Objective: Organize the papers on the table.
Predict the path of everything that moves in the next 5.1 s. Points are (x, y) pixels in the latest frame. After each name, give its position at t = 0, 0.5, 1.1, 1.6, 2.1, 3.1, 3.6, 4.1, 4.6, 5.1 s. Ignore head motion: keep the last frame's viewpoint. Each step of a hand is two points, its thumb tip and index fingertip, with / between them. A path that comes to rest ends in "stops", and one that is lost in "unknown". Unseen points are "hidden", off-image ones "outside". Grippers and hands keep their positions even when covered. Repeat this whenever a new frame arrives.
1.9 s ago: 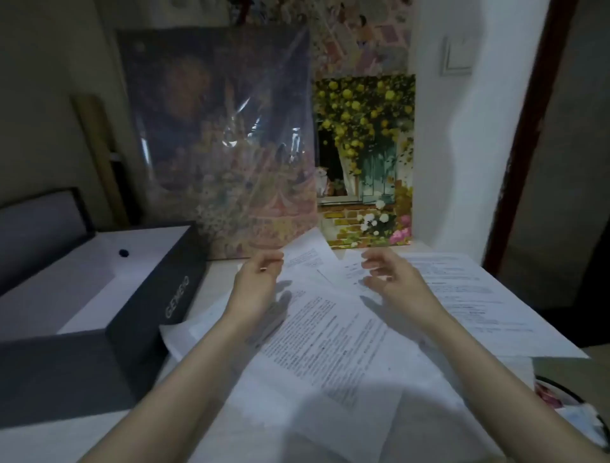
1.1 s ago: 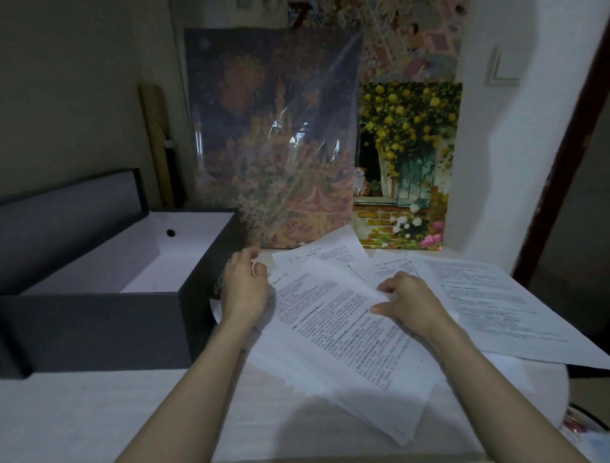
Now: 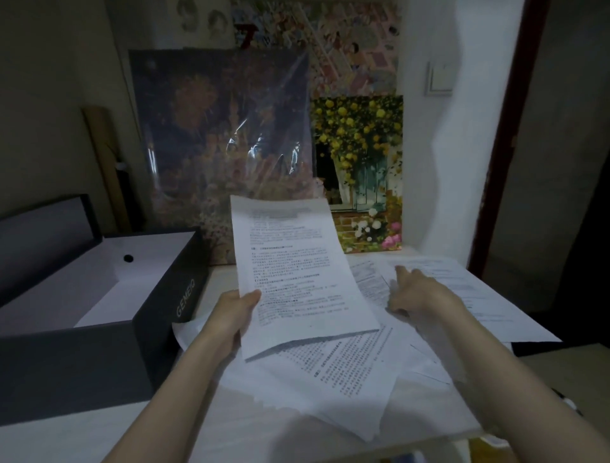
stack of printed papers: (294, 272) (309, 302) (281, 311) (310, 304) (271, 278) (251, 273) (236, 256) (235, 259) (246, 263) (289, 302)
printed paper sheet: (472, 298) (418, 291) (313, 281) (316, 299) hidden hidden hidden hidden hidden hidden
printed paper sheet: hidden hidden hidden hidden hidden (361, 285) (361, 285) (361, 285) (358, 282) (334, 250)
left hand: (262, 293)/(268, 293) (265, 307)/(270, 301) (245, 301)/(255, 297) (266, 297)/(269, 298) (238, 286)/(240, 267) (217, 289)/(218, 274) (199, 272)/(204, 260) (197, 275)/(197, 259) (210, 281)/(212, 264) (252, 289)/(261, 290)
right hand: (396, 305)/(401, 276) (393, 263)/(399, 275) (315, 281)/(323, 281) (348, 284)/(355, 280) (359, 305)/(361, 292) (405, 274)/(398, 259) (339, 351)/(332, 309) (332, 338)/(328, 302) (383, 316)/(374, 312) (376, 299)/(357, 277)

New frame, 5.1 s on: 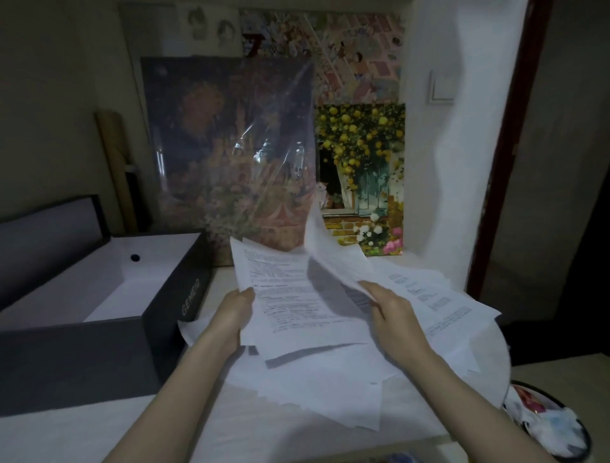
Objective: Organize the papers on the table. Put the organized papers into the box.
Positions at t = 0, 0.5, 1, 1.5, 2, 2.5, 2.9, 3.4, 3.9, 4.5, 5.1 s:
stack of printed papers: (291, 304) (301, 296) (307, 226) (311, 254) (273, 231) (328, 237) (316, 257) (316, 279) (307, 260) (252, 183) (122, 209)
printed paper sheet: (335, 253) (303, 296) hidden hidden hidden hidden hidden hidden hidden hidden hidden
left hand: (255, 290)/(263, 291) (273, 299)/(286, 281) (241, 250)/(244, 236) (249, 247)/(252, 229) (247, 265)/(247, 248) (232, 260)/(229, 245) (233, 254)/(227, 249) (245, 261)/(251, 249) (238, 256)/(229, 248) (135, 192)/(125, 182) (48, 229)/(46, 229)
right hand: (375, 301)/(357, 281) (322, 348)/(313, 312) (358, 285)/(356, 270) (361, 284)/(356, 259) (349, 291)/(352, 266) (407, 272)/(403, 263) (410, 267)/(404, 261) (392, 273)/(392, 257) (365, 252)/(366, 233) (330, 190)/(329, 184) (195, 243)/(202, 214)

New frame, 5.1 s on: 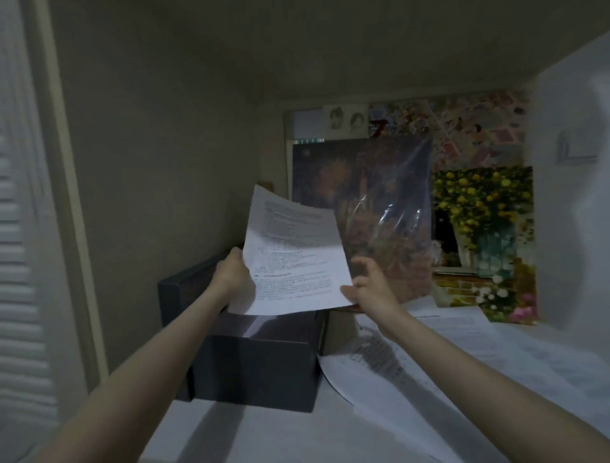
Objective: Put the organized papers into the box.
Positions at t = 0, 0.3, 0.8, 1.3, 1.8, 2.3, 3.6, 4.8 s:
stack of printed papers: (291, 258) (273, 298) (269, 308) (282, 314) (273, 323) stops
stack of printed papers: (462, 339) (462, 339) (462, 339) (462, 339) (462, 339) (462, 339) (405, 341) (432, 372)
left hand: (246, 268)/(246, 268) (234, 291)/(232, 284) (223, 282)/(235, 282) (240, 318)/(242, 313) (350, 288)/(356, 290) (371, 349)/(374, 347) (374, 340)/(382, 325) (388, 348)/(397, 347)
right hand: (343, 289)/(347, 266) (315, 312)/(305, 304) (365, 330)/(354, 314) (399, 335)/(388, 321) (458, 364)/(466, 343) (464, 422)/(450, 368) (466, 376)/(452, 335) (469, 350)/(459, 338)

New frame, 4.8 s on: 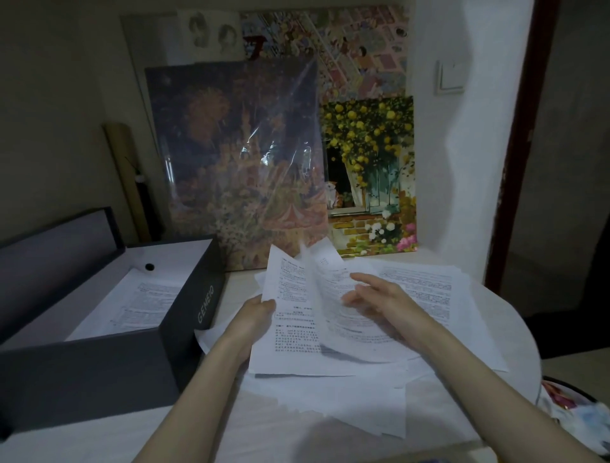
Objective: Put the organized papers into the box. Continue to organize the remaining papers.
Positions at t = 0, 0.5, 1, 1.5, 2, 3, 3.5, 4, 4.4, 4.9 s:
stack of printed papers: (319, 320) (340, 319) (314, 242) (328, 227) (167, 173) (165, 296) (133, 305) stops
printed papers with handwriting on the back: (311, 333) (311, 333) (311, 333) (311, 333) (311, 333) (311, 333) (311, 333) (311, 333) (323, 335) (305, 298)
left hand: (277, 305)/(288, 301) (298, 313)/(310, 303) (266, 261)/(266, 244) (279, 245)/(291, 242) (73, 170)/(96, 167) (101, 310)/(109, 300) (177, 244)/(193, 240) (264, 312)/(251, 304) (250, 310)/(247, 308) (222, 277)/(229, 263)
right hand: (355, 290)/(347, 279) (383, 301)/(372, 293) (376, 274)/(361, 269) (366, 262)/(351, 251) (219, 210)/(226, 176) (172, 282)/(182, 263) (303, 277)/(296, 254) (344, 313)/(347, 289) (341, 375)/(332, 329) (351, 308)/(354, 318)

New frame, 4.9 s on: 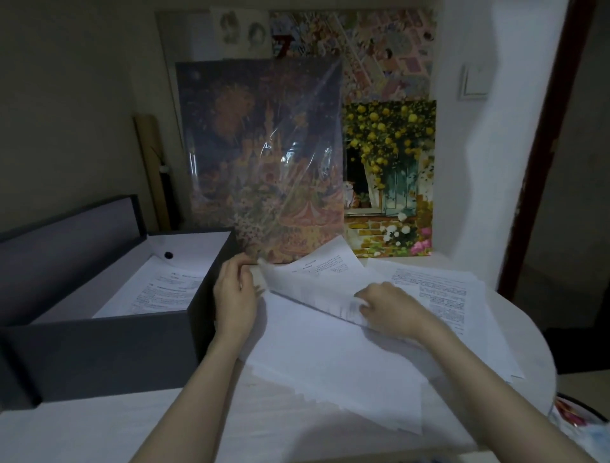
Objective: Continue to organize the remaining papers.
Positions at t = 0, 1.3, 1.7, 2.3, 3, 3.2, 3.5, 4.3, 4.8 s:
printed papers with handwriting on the back: (319, 294) (375, 283) (381, 280) (389, 275) (413, 257) (415, 257) (413, 254) (421, 242) (423, 237)
set of printed pages: (329, 353) (329, 353) (329, 353) (319, 337) (298, 287) (299, 294) (296, 297) (299, 258) (336, 254)
left hand: (242, 267)/(249, 255) (289, 320)/(248, 298) (284, 318)/(249, 298) (269, 298)/(269, 302) (305, 328)/(313, 315) (316, 336)/(313, 319) (338, 340)/(330, 318) (269, 281)/(282, 269) (297, 282)/(310, 272)
right hand: (366, 306)/(369, 316) (409, 301)/(396, 289) (417, 304)/(403, 293) (422, 298)/(410, 290) (446, 286)/(434, 276) (441, 284)/(435, 271) (442, 284)/(435, 270) (443, 274)/(439, 260) (443, 273)/(439, 257)

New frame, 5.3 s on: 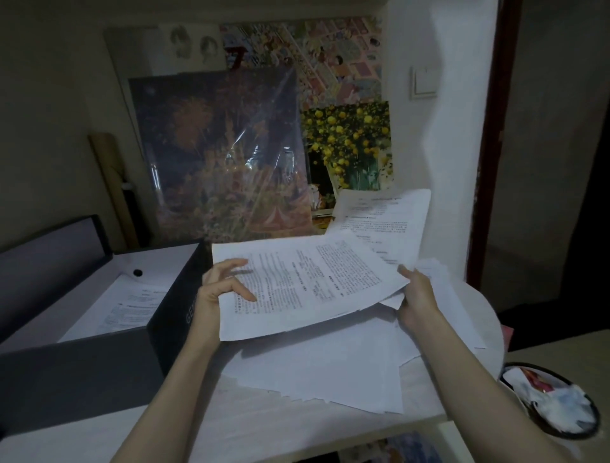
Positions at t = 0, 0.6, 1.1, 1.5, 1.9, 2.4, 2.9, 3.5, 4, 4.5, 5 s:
printed papers with handwriting on the back: (384, 227) (391, 209) (369, 204) (345, 214) (339, 250) (345, 280) (350, 277) (351, 279) (313, 298) (327, 313) (354, 219)
set of printed pages: (303, 282) (318, 267) (272, 252) (285, 292) (289, 318) (296, 327) (303, 324) (301, 322) (282, 293) (258, 285) (270, 292)
left hand: (255, 305)/(257, 300) (284, 304)/(278, 270) (235, 281)/(234, 267) (219, 273)/(229, 265) (214, 277)/(215, 279) (245, 310)/(247, 293) (249, 314)/(258, 302) (262, 302)/(272, 292) (232, 282)/(242, 273) (219, 298)/(224, 290) (229, 299)/(239, 292)
right hand: (394, 267)/(385, 263) (381, 273)/(384, 256) (374, 255)/(365, 253) (354, 275)/(344, 271) (352, 279)/(343, 277) (348, 302)/(340, 293) (353, 300)/(344, 291) (346, 293)/(337, 292) (338, 313)/(329, 297) (362, 298)/(354, 299) (397, 266)/(392, 256)

